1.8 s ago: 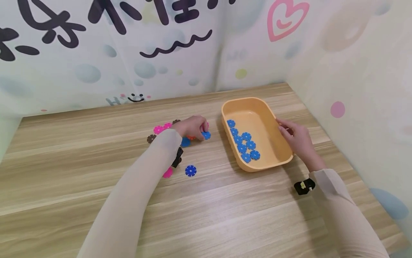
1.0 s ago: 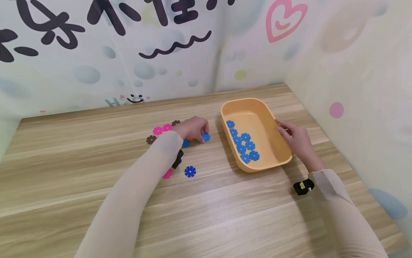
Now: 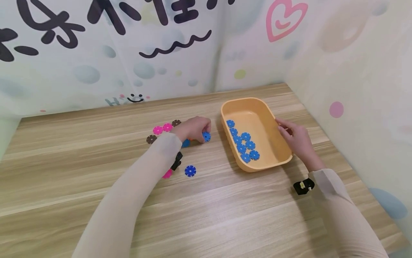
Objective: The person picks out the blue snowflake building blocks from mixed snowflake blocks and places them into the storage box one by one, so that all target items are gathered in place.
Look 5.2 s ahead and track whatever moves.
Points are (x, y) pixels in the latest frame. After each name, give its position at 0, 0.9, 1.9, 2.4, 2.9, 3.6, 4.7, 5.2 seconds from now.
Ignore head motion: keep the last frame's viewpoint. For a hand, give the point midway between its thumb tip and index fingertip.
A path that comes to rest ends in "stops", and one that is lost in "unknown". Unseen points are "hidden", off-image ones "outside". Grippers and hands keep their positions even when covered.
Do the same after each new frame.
light blue snowflake block: (207, 136) (213, 128) (247, 124) (244, 127) (243, 129) stops
left hand: (206, 137) (213, 126) (246, 120) (243, 122) (241, 123) (244, 119) (191, 135) (182, 142)

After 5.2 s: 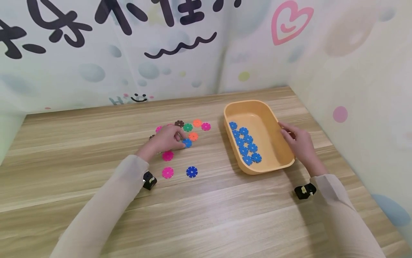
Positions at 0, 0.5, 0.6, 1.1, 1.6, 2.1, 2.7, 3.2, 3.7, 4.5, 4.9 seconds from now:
light blue snowflake block: (187, 143) (187, 143) (187, 143) (187, 143) (188, 142) (191, 143) (197, 138) (218, 127) (240, 121) stops
left hand: (185, 143) (187, 143) (187, 144) (186, 143) (187, 143) (190, 143) (197, 135) (217, 123) (238, 117) (243, 116) (242, 116)

